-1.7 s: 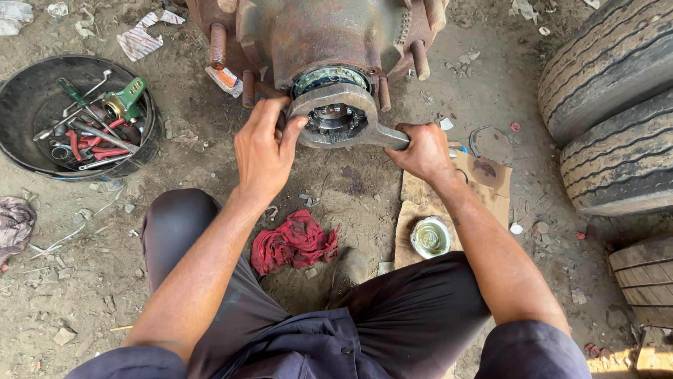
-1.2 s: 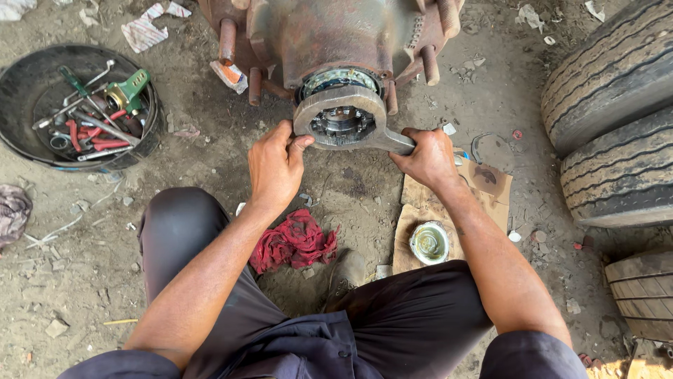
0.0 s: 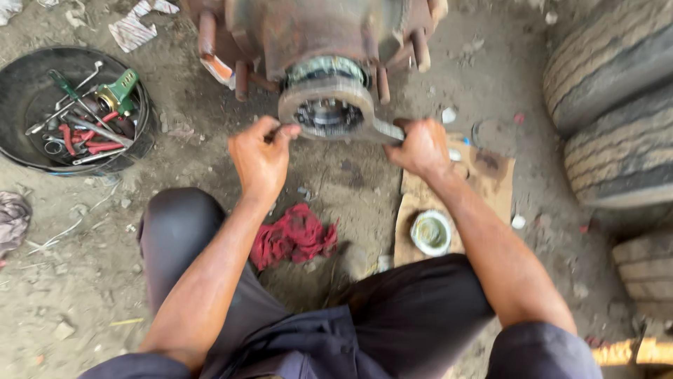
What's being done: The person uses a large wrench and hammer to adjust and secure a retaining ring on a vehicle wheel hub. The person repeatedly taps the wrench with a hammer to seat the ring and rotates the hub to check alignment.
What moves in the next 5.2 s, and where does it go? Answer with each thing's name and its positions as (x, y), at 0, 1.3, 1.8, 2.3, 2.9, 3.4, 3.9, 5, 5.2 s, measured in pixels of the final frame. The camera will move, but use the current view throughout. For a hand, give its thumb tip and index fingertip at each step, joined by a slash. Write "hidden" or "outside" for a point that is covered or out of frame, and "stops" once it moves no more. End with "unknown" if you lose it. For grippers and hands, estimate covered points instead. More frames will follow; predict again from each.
hammer with orange handle: hidden hidden hidden hidden (475, 245) (475, 245) (477, 252) (359, 194) (326, 185)
left hand: (296, 124)/(282, 131) (338, 147)/(320, 90) (344, 149)/(326, 91) (349, 147)/(331, 81) (238, 113)/(181, 73) unknown
right hand: (389, 143)/(392, 126) (392, 143)/(395, 131) (396, 139)/(393, 125) (389, 137)/(399, 120) (387, 148)/(406, 119) unknown

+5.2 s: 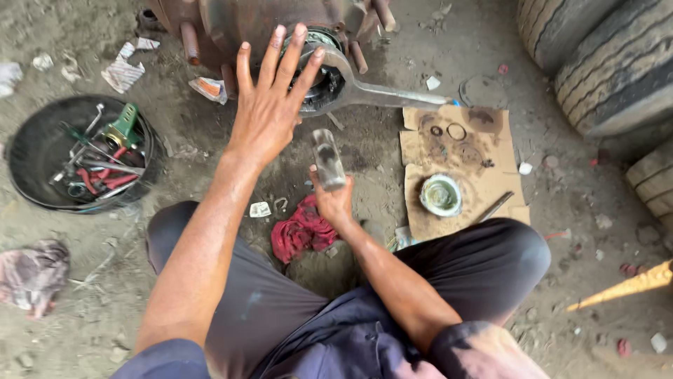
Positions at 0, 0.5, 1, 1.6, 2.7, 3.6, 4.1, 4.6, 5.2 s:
hammer with orange handle: (329, 166) (332, 152) (333, 162) (368, 178) (367, 171) (344, 142) (340, 142) (344, 145) (352, 160)
left hand: (294, 109)/(320, 51) (294, 115)/(319, 56) (292, 108)/(316, 60) (292, 110)/(315, 58) (283, 109)/(318, 60) (303, 110)/(321, 60) (299, 110)/(323, 56) (301, 114)/(326, 61) (288, 102)/(329, 62)
right hand: (314, 169)/(317, 171) (318, 150)/(319, 156) (317, 151)/(320, 154) (341, 149)/(342, 162) (333, 155)/(335, 162) (328, 150)/(330, 149) (324, 148)/(326, 151) (324, 153)/(329, 157) (323, 149)/(330, 163)

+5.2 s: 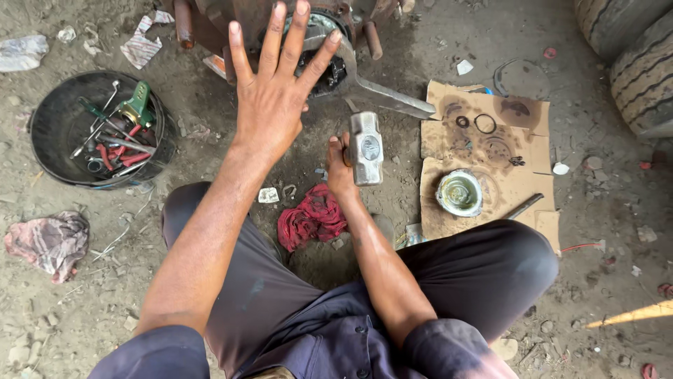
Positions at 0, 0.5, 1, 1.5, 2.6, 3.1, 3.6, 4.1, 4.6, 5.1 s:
large steel ring wrench: (362, 89) (359, 89) (359, 89) (359, 89) (293, 99) (223, 67) (373, 21) (343, 98) (275, 100) (234, 23)
hammer with orange handle: (363, 151) (450, 126) (561, 200) (510, 235) hidden hidden hidden hidden hidden hidden
greasy hub retaining ring nut: (326, 74) (326, 74) (326, 74) (326, 74) (329, 72) (313, 72) (314, 75) (313, 78) (317, 69) (311, 69)
left hand: (289, 89)/(330, 46) (312, 113)/(261, 38) (253, 143)/(235, 162) (259, 98)/(207, 65) (204, 130)/(213, 143) (20, 41)/(62, 34) outside (378, 143)/(377, 137) (244, 138)/(251, 135) outside
right hand: (331, 139)/(337, 154) (410, 139)/(430, 127) (543, 213)/(539, 227) (498, 215)/(510, 221) (237, 138)/(236, 145) (314, 154)/(305, 149) (611, 67)/(577, 55) (513, 69)/(493, 61) (411, 70)/(408, 53) (537, 55)/(523, 46)

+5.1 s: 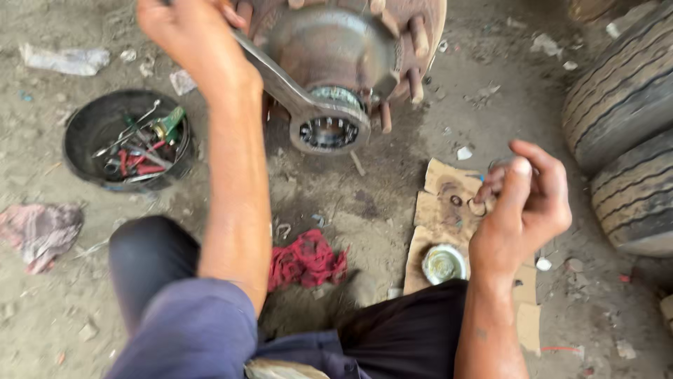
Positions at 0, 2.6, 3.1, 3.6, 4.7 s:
large steel ring wrench: (276, 82) (348, 126) (292, 283) (388, 136) (393, 98)
greasy hub retaining ring nut: (329, 131) (351, 125) (372, 127) (393, 128) (334, 130)
left hand: outside (371, 196)/(370, 183) (322, 222)/(324, 210) (366, 202)/(374, 191) (548, 96)/(549, 72)

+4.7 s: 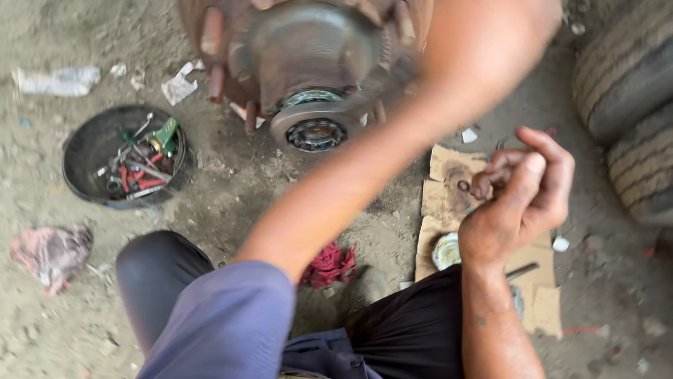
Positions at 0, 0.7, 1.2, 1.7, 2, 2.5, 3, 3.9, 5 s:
large steel ring wrench: (373, 95) (321, 150) (257, 144) (374, 96) (316, 153) (247, 140) (371, 127) (309, 151) (222, 103)
left hand: (537, 77)/(535, 52) (338, 202)/(337, 198) (177, 159)/(194, 147) (487, 59)/(484, 46) (342, 214)/(343, 184) (133, 150)/(176, 129) (482, 139)/(492, 117) (314, 193)/(312, 197) outside/(57, 15)
right hand: (537, 155)/(515, 142) (510, 159)/(490, 146) (449, 128)/(430, 121) (529, 142)/(508, 127) (545, 162)/(521, 146) (489, 145)/(471, 130) (548, 156)/(510, 138) (524, 168)/(479, 156) (520, 174)/(481, 162)

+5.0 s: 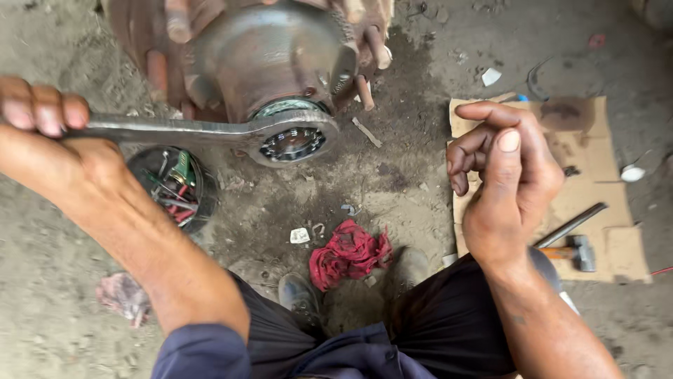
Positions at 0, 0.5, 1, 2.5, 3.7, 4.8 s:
large steel ring wrench: (200, 133) (330, 145) (302, 155) (295, 151) (377, 100) (339, 141)
greasy hub retaining ring nut: (292, 142) (292, 134) (306, 127) (324, 110) (328, 110) (343, 104)
left hand: outside/(16, 105) (396, 165)/(401, 164) (283, 187)/(302, 174) (241, 186)/(263, 173) (425, 69)/(428, 67) (319, 188)/(345, 178)
right hand: (518, 138)/(473, 129) (607, 134)/(535, 125) (493, 114)/(449, 112) (464, 132)/(429, 120) (454, 111)/(431, 77) (394, 125)/(384, 120)

